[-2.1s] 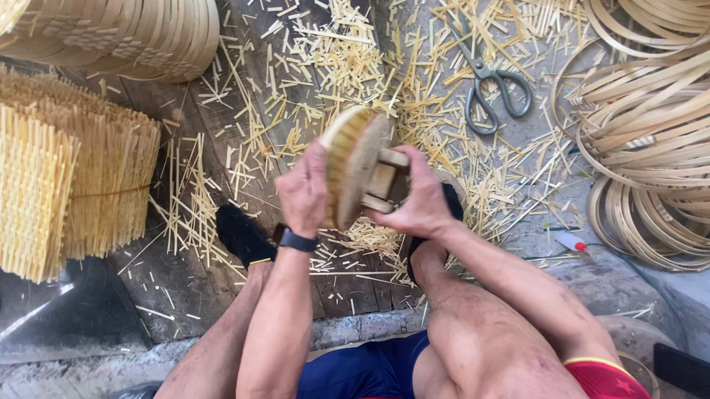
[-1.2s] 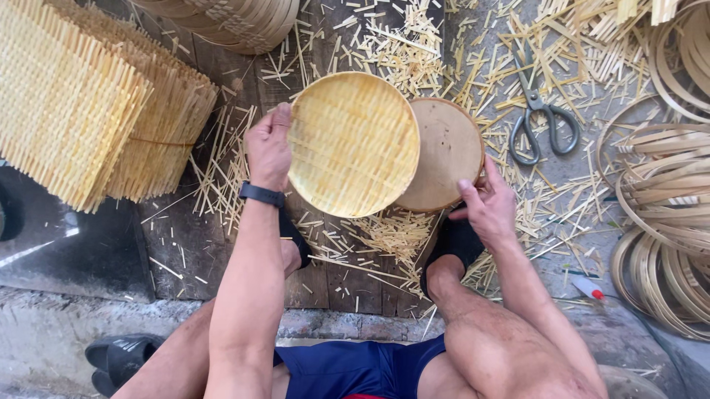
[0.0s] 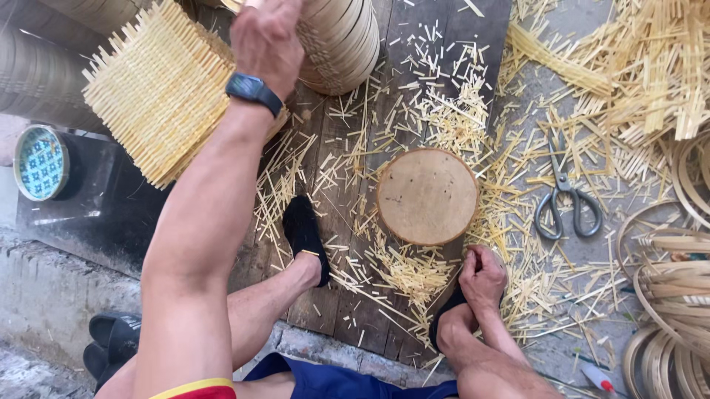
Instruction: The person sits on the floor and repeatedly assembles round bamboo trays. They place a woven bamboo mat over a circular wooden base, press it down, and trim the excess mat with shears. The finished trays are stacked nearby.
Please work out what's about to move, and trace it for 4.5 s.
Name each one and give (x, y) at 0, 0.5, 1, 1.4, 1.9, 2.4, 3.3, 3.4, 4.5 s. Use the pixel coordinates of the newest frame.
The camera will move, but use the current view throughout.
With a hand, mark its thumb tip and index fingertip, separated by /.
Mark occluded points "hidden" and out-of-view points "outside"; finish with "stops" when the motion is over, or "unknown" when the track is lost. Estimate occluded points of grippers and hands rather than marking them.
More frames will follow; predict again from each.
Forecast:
woven bamboo mat: (161, 91) (161, 91) (161, 91) (161, 91) (160, 90) (179, 95) (422, 182) (423, 179) (434, 188)
left hand: (282, 12)/outside (266, 9)/outside (274, 6)/outside (211, 144)/(171, 103) (187, 142)/(175, 129) (118, 134)/(130, 127) (373, 184)/(371, 175) (377, 181)/(373, 171) (392, 140)/(409, 153)
right hand: (471, 252)/(470, 247) (472, 249)/(471, 245) (472, 248)/(472, 243) (478, 247)/(476, 240) (480, 247)/(479, 241) (482, 247)/(482, 242) (473, 201)/(482, 190) (477, 198)/(485, 188) (556, 247)/(570, 220)

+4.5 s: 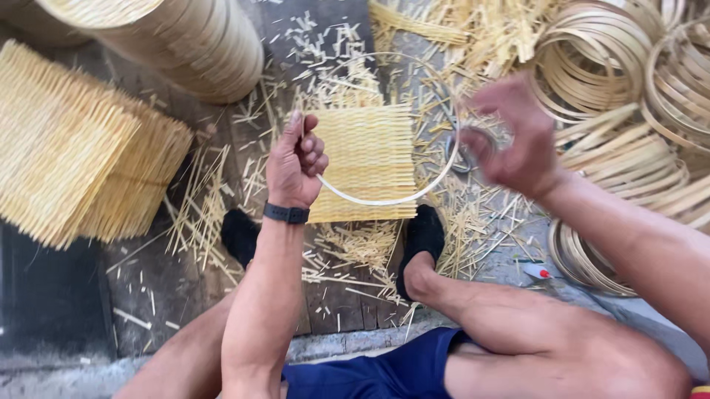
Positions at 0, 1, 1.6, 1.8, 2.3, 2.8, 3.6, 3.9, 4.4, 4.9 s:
thin bamboo hoop: (379, 129) (349, 165) (353, 161) (355, 163) (353, 168) (355, 165) (356, 161) (358, 170) (356, 167) (347, 165)
left hand: (293, 112)/(314, 120) (301, 166)/(296, 152) (306, 169)/(298, 163) (308, 170)/(299, 165) (307, 175)/(301, 170) (347, 124)/(347, 114) (344, 113)/(343, 116) (348, 115)/(341, 129) (345, 116)/(335, 132) (352, 132)/(335, 122)
right hand: (449, 139)/(453, 116) (394, 152)/(398, 143) (399, 150)/(401, 145) (401, 154)/(405, 148) (398, 161)/(401, 154) (329, 219)/(329, 176) (345, 168)/(354, 138) (373, 117)/(380, 139) (350, 106)/(364, 121) (452, 95)/(462, 101)

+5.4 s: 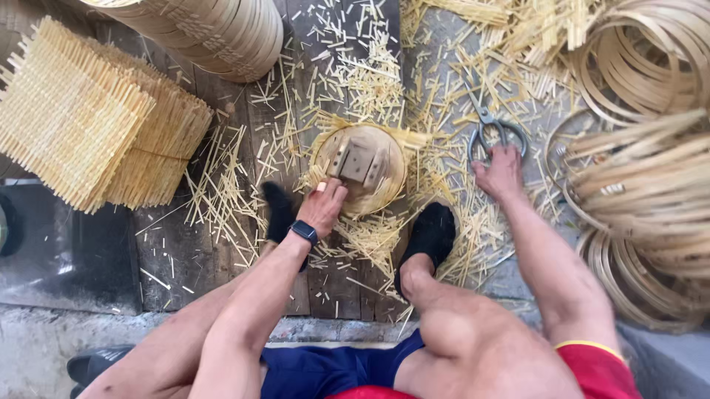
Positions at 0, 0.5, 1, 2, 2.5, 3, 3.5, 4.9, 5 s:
round wooden base with handle: (358, 165) (350, 149) (360, 154) (378, 170) (370, 161) (368, 163) (368, 162) (379, 165) (375, 161)
woven bamboo mat: (358, 168) (351, 151) (360, 156) (376, 172) (370, 163) (368, 164) (368, 163) (380, 166) (376, 161)
thin bamboo hoop: (358, 168) (351, 151) (360, 155) (376, 172) (370, 163) (368, 164) (368, 163) (379, 165) (375, 161)
large metal shears: (488, 122) (486, 120) (439, 156) (430, 142) (432, 139) (442, 145) (434, 137) (430, 144) (440, 146)
left hand: (337, 204)/(345, 192) (377, 163)/(331, 121) (383, 179)/(358, 126) (383, 197)/(396, 145) (397, 168)/(372, 126) (393, 174)/(374, 129) (387, 183)/(392, 140) (378, 201)/(382, 140) (384, 198)/(377, 135)
right hand: (474, 163)/(491, 150) (484, 155)/(505, 136) (439, 176)/(460, 157) (461, 144)/(465, 146) (449, 144)/(465, 142) (449, 167)/(473, 146) (447, 156)/(465, 146) (453, 163)/(459, 146) (458, 161)/(466, 151)

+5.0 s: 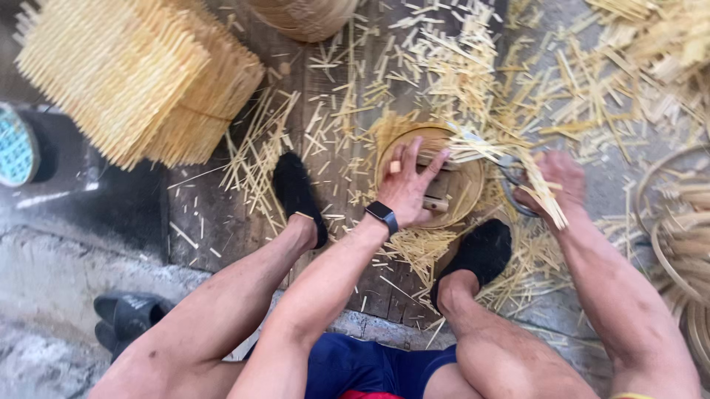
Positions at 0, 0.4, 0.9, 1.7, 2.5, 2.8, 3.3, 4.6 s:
round wooden base with handle: (433, 174) (426, 175) (410, 175) (415, 181) (415, 186) (417, 187) (415, 185) (442, 171)
woven bamboo mat: (433, 174) (423, 176) (411, 175) (417, 181) (419, 185) (422, 186) (418, 185) (432, 160)
thin bamboo hoop: (433, 174) (423, 176) (411, 175) (417, 181) (419, 185) (422, 186) (418, 185) (432, 160)
large metal shears: (505, 164) (487, 156) (497, 154) (501, 151) (571, 121) stops
left hand: (433, 214)/(442, 147) (437, 210)/(442, 147) (440, 204)/(426, 143) (432, 215)/(450, 170) (420, 137)/(409, 127) (433, 138)/(427, 131) (376, 156)/(368, 162) (413, 178)/(408, 153)
right hand: (520, 183)/(532, 173) (514, 158)/(531, 156) (511, 166)/(519, 152) (506, 170)/(526, 155) (508, 176)/(526, 160) (465, 176)/(471, 178) (458, 203)/(458, 201) (433, 192)/(479, 160)

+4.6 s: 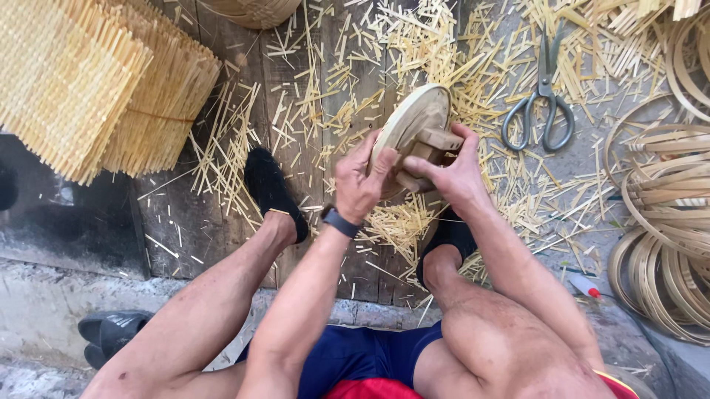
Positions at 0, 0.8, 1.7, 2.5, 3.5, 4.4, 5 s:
round wooden base with handle: (422, 144) (523, 146) (531, 150) (495, 128) (404, 118) hidden hidden
woven bamboo mat: (408, 133) (368, 133) outside hidden hidden hidden hidden
thin bamboo hoop: (408, 133) (369, 135) hidden hidden hidden hidden hidden
woven bamboo mat: (64, 80) (64, 80) (64, 80) (64, 80) (49, 59) (373, 153) (389, 136)
left hand: (389, 153)/(382, 128) (320, 102)/(319, 111) outside (371, 76)/(348, 41) (104, 93)/(106, 98) (375, 225)/(387, 208) (341, 139)/(329, 134)
right hand: (412, 166)/(458, 130) (511, 153)/(568, 130) (516, 155)/(577, 129) (524, 127)/(521, 91) (467, 146)/(458, 147) (474, 137)/(457, 149) (441, 146)/(449, 134)

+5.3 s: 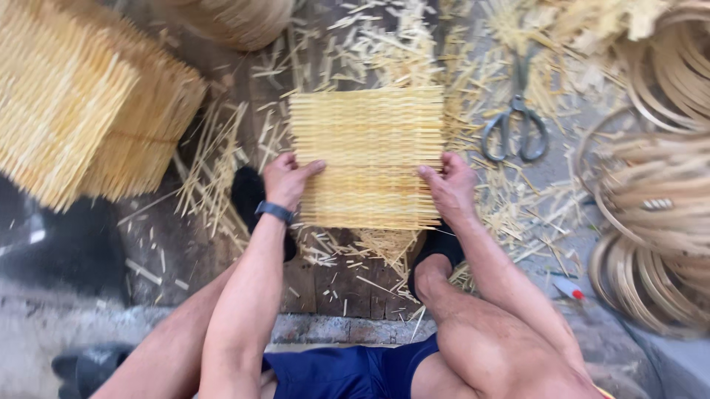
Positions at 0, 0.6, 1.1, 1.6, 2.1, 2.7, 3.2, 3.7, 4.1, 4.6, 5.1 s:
woven bamboo mat: (368, 158) (386, 143) (390, 160) (390, 160) (390, 160) (390, 160) (390, 160) (390, 160) (390, 160) (390, 160) (391, 147)
thin bamboo hoop: hidden hidden outside outside (462, 202) (422, 181) (388, 159) (391, 155) (394, 154) (398, 152) (388, 158)
left hand: (319, 164)/(310, 155) (330, 152)/(322, 144) (305, 124)/(253, 114) (355, 147)/(341, 126) (362, 120)/(390, 137) (337, 138)/(336, 167) (336, 158)/(328, 144) (342, 157)/(331, 145) (343, 156)/(334, 147) (348, 155)/(340, 146) (388, 103)/(389, 88)
right hand: (416, 166)/(427, 153) outside outside outside (523, 304)/(510, 280) (515, 131)/(522, 172) (447, 164)/(454, 158) (445, 159)/(451, 151) (448, 158)/(456, 151) (455, 158)/(462, 153) (353, 211)/(352, 170)

